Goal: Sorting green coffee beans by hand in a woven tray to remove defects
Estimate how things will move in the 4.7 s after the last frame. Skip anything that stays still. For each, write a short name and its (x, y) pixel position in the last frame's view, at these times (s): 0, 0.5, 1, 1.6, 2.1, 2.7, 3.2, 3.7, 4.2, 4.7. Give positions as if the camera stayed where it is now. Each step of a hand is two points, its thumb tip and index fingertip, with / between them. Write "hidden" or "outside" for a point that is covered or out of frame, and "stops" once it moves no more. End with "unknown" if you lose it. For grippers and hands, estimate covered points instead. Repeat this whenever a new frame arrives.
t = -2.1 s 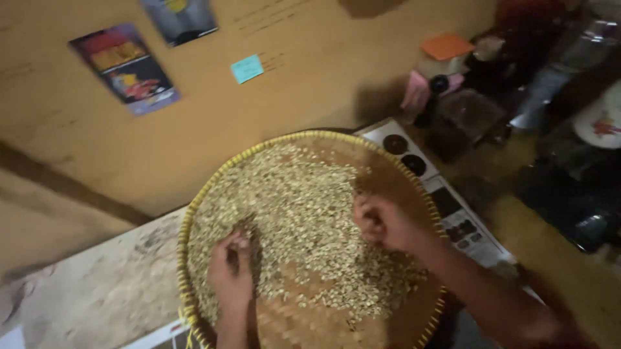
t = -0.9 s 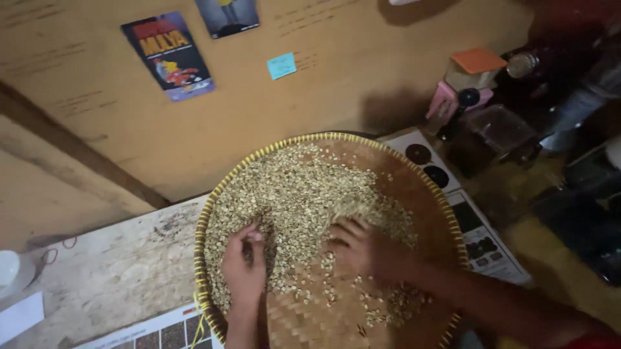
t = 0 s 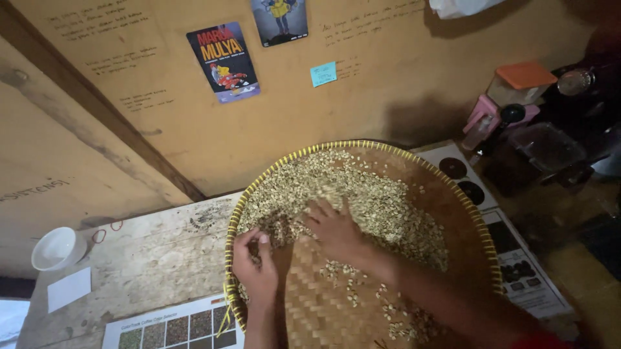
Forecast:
pile of green coffee beans: (338, 211) (334, 223) (335, 231) (331, 236) (329, 241) (328, 243) (334, 246) stops
left hand: (262, 237)/(257, 229) (269, 236)/(264, 227) (275, 237)/(269, 230) (278, 237)/(274, 229) (352, 274)/(351, 253) (321, 254)/(323, 237) (316, 245)/(313, 226) (313, 242)/(309, 225) stops
right hand: (304, 242)/(296, 213) (369, 229)/(374, 201) (345, 259)/(332, 238) (337, 225)/(337, 214) (393, 234)/(385, 226) (391, 243)/(394, 220) (391, 220)/(402, 205) (400, 249)/(396, 242) (430, 303)/(427, 310) (438, 335)/(420, 341)

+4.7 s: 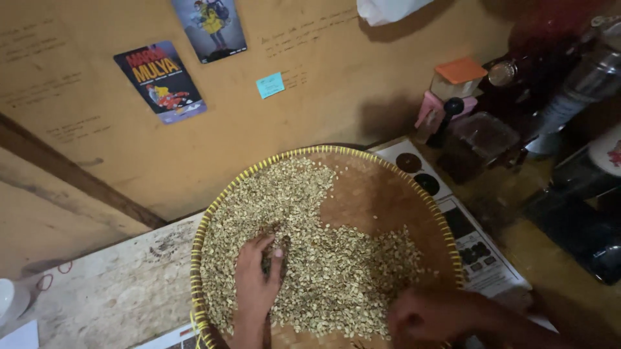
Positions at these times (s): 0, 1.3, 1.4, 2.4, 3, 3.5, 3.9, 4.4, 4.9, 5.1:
pile of green coffee beans: (301, 252) (294, 251) (291, 251) (303, 236) (298, 241) (301, 251) (300, 247) (304, 238) stops
left hand: (278, 252)/(272, 237) (302, 259)/(292, 237) (311, 265)/(304, 241) (232, 262)/(231, 258) (256, 253)/(255, 248) (306, 270)/(309, 248) (273, 256)/(272, 244) (183, 282)/(186, 274) (190, 282)/(191, 271) (183, 287)/(185, 274)
right hand: (411, 326)/(395, 334) (382, 297)/(381, 255) (364, 295)/(362, 254) (251, 302)/(234, 292) (313, 276)/(296, 252) (339, 242)/(333, 223) (332, 250)/(322, 241) outside/(246, 331) outside/(264, 343) outside

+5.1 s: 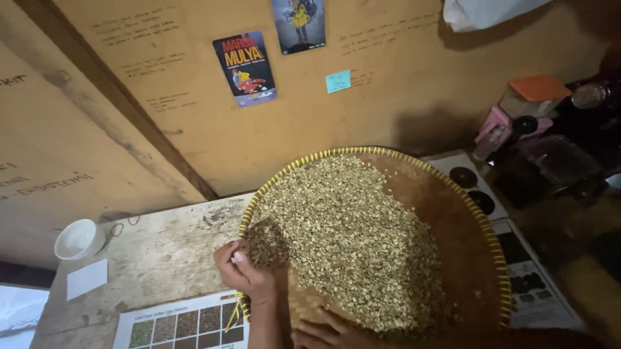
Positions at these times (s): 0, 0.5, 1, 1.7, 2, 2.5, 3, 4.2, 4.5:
left hand: (236, 255)/(239, 245) (234, 258)/(236, 248) (244, 252)/(245, 243) (379, 282)/(381, 257) (320, 248)/(324, 235) (379, 280)/(387, 260) (325, 234)/(325, 227) (355, 251)/(357, 239) (324, 237)/(326, 229)
right hand: outside/(294, 347) (266, 278)/(253, 257) (334, 253)/(323, 228) (384, 241)/(377, 227) (385, 240)/(379, 226) (387, 238)/(383, 226) (393, 241)/(382, 233) (357, 238)/(349, 226) (369, 250)/(362, 252)

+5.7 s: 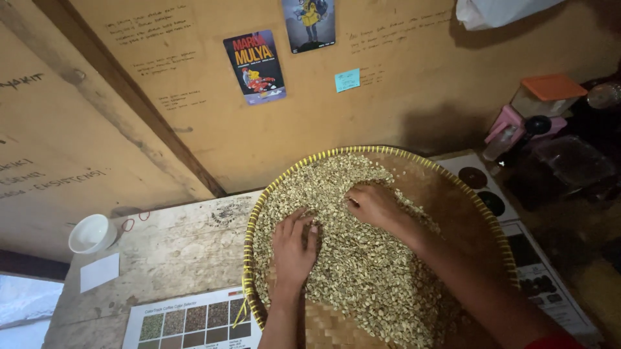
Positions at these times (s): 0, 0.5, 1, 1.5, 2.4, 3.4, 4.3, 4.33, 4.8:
left hand: (315, 227)/(314, 219) (311, 227)/(310, 219) (304, 224)/(300, 219) (336, 246)/(337, 227) (307, 225)/(309, 218) (306, 225)/(309, 216) (305, 226)/(307, 217) (305, 227)/(306, 217) (299, 227)/(298, 217)
right hand: (348, 201)/(349, 200) (356, 195)/(355, 200) (322, 215)/(320, 215) (343, 220)/(337, 214) (345, 267)/(341, 270) (346, 262)/(337, 256) (389, 265)/(404, 280) (409, 256)/(419, 270) (599, 205)/(590, 222)

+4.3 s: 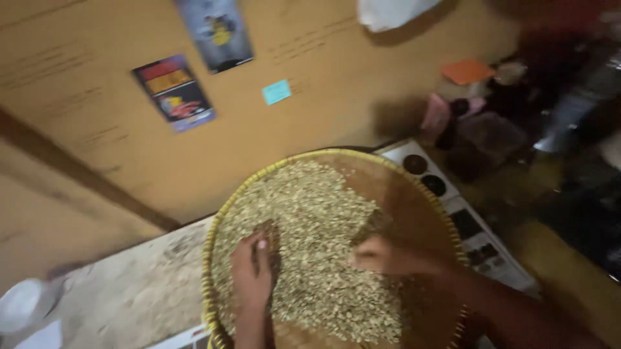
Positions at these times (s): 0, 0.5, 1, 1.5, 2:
pile of green coffee beans: (306, 250) (306, 250) (307, 247) (312, 240) (313, 239)
left hand: (260, 246)/(262, 235) (255, 247)/(253, 237) (252, 249)/(251, 239) (250, 247)/(250, 235) (241, 247)/(242, 237)
right hand: (367, 253)/(378, 264) (518, 172)/(515, 188) (358, 342)/(329, 315) outside/(281, 338) (286, 289)/(276, 298)

